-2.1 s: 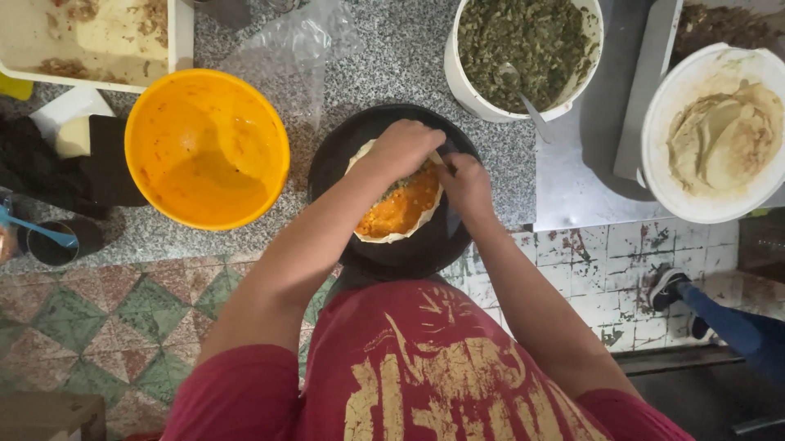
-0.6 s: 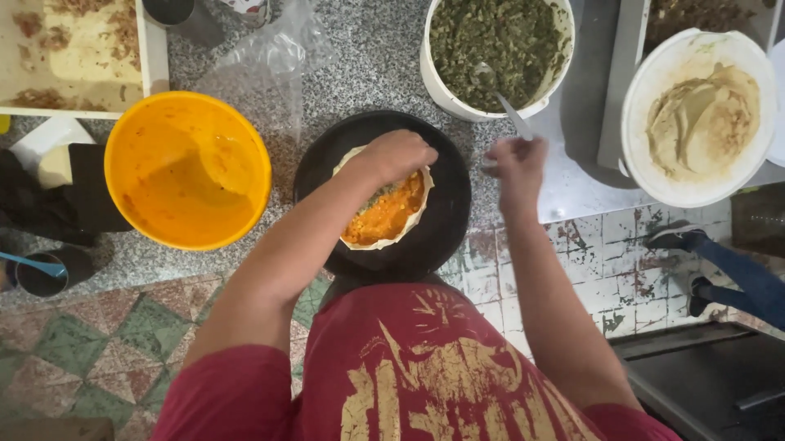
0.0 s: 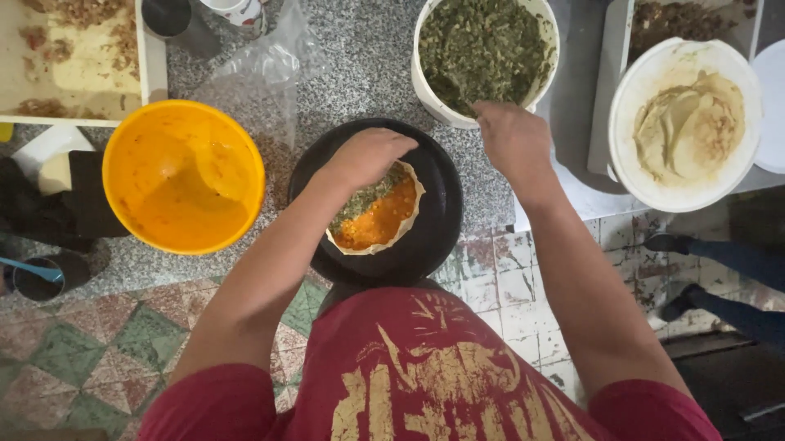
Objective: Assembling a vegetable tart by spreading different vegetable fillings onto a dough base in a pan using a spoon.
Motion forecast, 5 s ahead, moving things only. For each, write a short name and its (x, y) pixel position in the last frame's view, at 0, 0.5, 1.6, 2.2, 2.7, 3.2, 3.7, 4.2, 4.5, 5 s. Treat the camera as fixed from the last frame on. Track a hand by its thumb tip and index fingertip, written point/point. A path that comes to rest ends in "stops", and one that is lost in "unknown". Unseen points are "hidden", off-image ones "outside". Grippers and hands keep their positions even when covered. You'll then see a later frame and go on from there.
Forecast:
metal spoon: (471, 105) (469, 104) (418, 194) (386, 209) (379, 208) (379, 226) (430, 199) (389, 219) (365, 222) (430, 173)
left hand: (392, 157)/(415, 145) (317, 198)/(322, 182) (323, 205)/(318, 186) (329, 185)/(329, 170) (322, 186)/(323, 171) (320, 202)/(316, 186) (326, 220)/(319, 201) (387, 252)/(382, 255) (381, 263)/(380, 259) (309, 268)/(295, 255)
right hand: (481, 116)/(477, 107) (490, 110)/(482, 103) (448, 212)/(438, 201) (412, 220)/(407, 215) (400, 217)/(395, 211) (404, 236)/(398, 231) (448, 214)/(441, 209) (412, 224)/(404, 221) (386, 227)/(379, 221) (461, 190)/(452, 180)

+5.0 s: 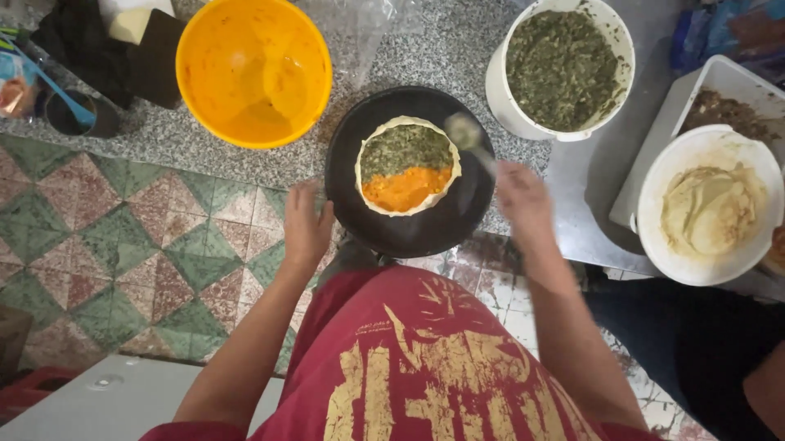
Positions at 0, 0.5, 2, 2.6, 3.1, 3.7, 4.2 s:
metal spoon: (478, 151) (558, 114) stops
left hand: (328, 202)/(321, 185) (421, 214)/(416, 198) (365, 192)/(348, 170) (363, 175)/(341, 151) (372, 150)/(367, 127) (439, 127)/(442, 125) (357, 131)/(362, 111)
right hand: (502, 175)/(496, 165) (566, 150)/(586, 135) (429, 200)/(431, 215) (455, 181)/(462, 183) (447, 157)/(459, 146) (455, 151)/(458, 138) (488, 200)/(506, 184)

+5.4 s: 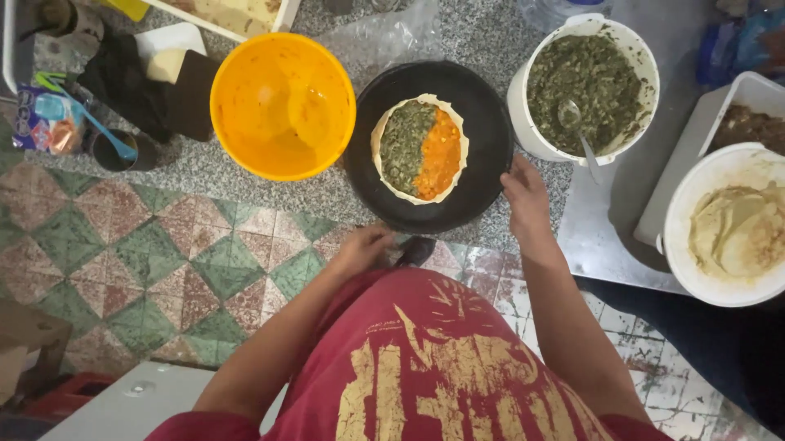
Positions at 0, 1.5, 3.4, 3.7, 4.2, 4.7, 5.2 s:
right hand: (504, 172)/(518, 156) (446, 276)/(438, 272) (475, 380)/(476, 368) (460, 365)/(468, 352) (410, 390)/(411, 384) (422, 386)/(429, 372) (418, 418)/(423, 403)

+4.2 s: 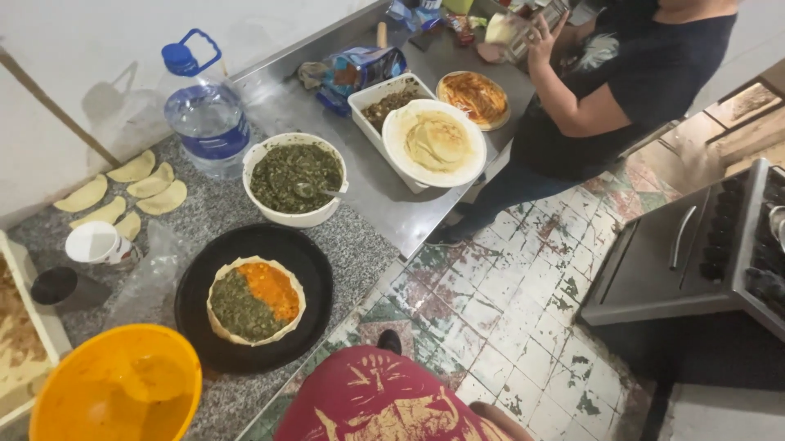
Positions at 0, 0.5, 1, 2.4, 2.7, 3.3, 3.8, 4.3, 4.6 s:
right hand: (457, 425)/(455, 420) (455, 408)/(450, 396) (480, 430)/(473, 418) (488, 190)/(497, 175) (503, 129)/(511, 115) (545, 66)/(559, 46) (560, 27)/(592, 9) (549, 30)/(580, 4) (552, 14)/outside

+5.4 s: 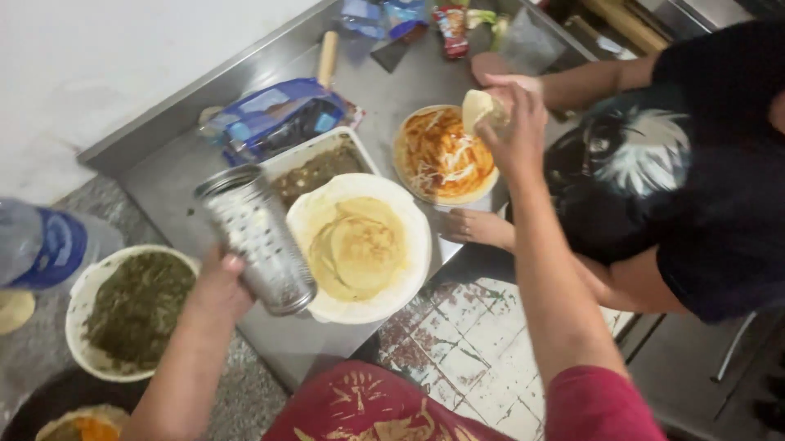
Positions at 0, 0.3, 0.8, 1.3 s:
cylindrical metal grater: (258, 241) (152, 363) outside outside
pale block of cheese: (482, 111) (479, 126) (324, 238) outside
left hand: (254, 253)/(271, 207) (143, 388)/(120, 376) outside outside
right hand: (481, 132)/(506, 90) (478, 138)/(473, 107) (365, 162)/(346, 149) outside

